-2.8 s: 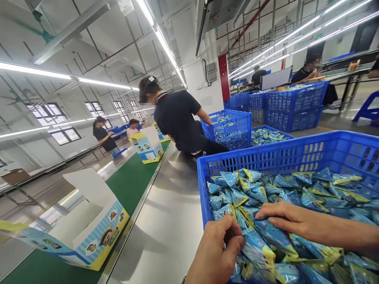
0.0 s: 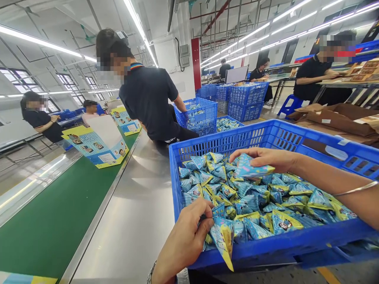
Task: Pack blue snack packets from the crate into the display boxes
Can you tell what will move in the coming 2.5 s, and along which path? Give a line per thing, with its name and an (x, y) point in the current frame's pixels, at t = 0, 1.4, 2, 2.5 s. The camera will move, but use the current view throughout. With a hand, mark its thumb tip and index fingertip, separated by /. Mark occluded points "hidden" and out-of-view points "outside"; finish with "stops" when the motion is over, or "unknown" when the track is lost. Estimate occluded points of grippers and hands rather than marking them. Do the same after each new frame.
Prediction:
blue triangular snack packet: hidden (225, 175) (229, 193) hidden
right hand: (242, 170)/(229, 168) (225, 170)/(231, 176) (227, 184)/(235, 189) unknown

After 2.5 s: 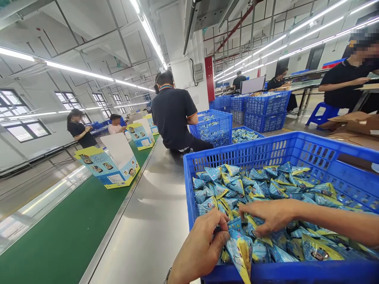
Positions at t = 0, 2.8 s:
left hand: (227, 237)/(225, 237) (177, 177)/(176, 172)

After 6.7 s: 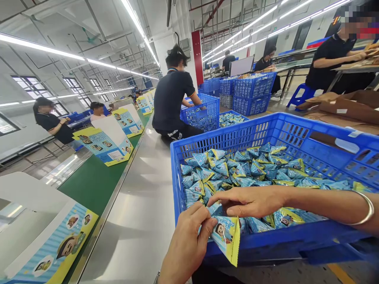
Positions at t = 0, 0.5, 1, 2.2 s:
right hand: (226, 218)/(206, 209) (226, 191)/(219, 190) (247, 201)/(251, 189) unknown

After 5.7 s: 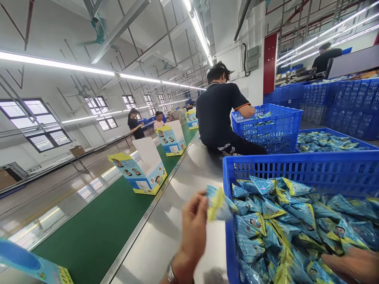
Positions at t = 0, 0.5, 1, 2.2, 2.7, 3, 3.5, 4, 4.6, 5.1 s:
blue triangular snack packet: hidden hidden (296, 230) (202, 238) (214, 254) (250, 264) outside (301, 276) (278, 249) (273, 247)
blue triangular snack packet: hidden hidden hidden outside outside (315, 235) (288, 249) (265, 236) (256, 222) (254, 221)
left hand: (205, 191)/(209, 204) (149, 148)/(144, 146) (241, 217)/(238, 192) (191, 227)/(196, 240) (200, 227)/(206, 241) (223, 255)/(234, 276) (263, 271)/outside (259, 249)/(268, 264) (248, 230)/(251, 244) (249, 230)/(253, 244)

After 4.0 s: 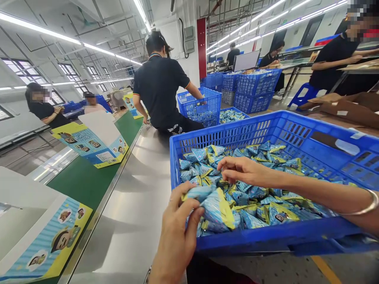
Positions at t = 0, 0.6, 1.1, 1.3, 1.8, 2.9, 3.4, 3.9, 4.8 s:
blue triangular snack packet: (218, 209) (208, 197) (206, 197) (208, 197) (206, 196) (197, 191) hidden hidden hidden
blue triangular snack packet: (199, 193) (195, 184) (194, 184) (196, 185) (195, 184) hidden hidden hidden hidden
blue triangular snack packet: hidden hidden hidden hidden hidden hidden hidden (216, 185) (183, 226)
left hand: (196, 205)/(201, 212) (191, 193)/(193, 202) (191, 193)/(194, 202) (193, 193)/(195, 202) (192, 193)/(195, 202) (187, 181)/(185, 192) (90, 130)/(80, 125) (185, 175)/(182, 160) (162, 205)/(165, 218)
right hand: (221, 172)/(218, 173) (231, 180)/(237, 177) (223, 183)/(223, 184) (223, 197)/(211, 191) (224, 203)/(224, 205) unknown

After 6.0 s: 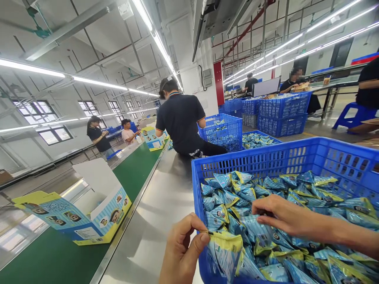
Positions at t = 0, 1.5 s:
blue triangular snack packet: (226, 252) (242, 251)
left hand: (206, 236)/(206, 245) (215, 223)/(223, 240)
right hand: (252, 219)/(261, 222) (257, 245)/(242, 223)

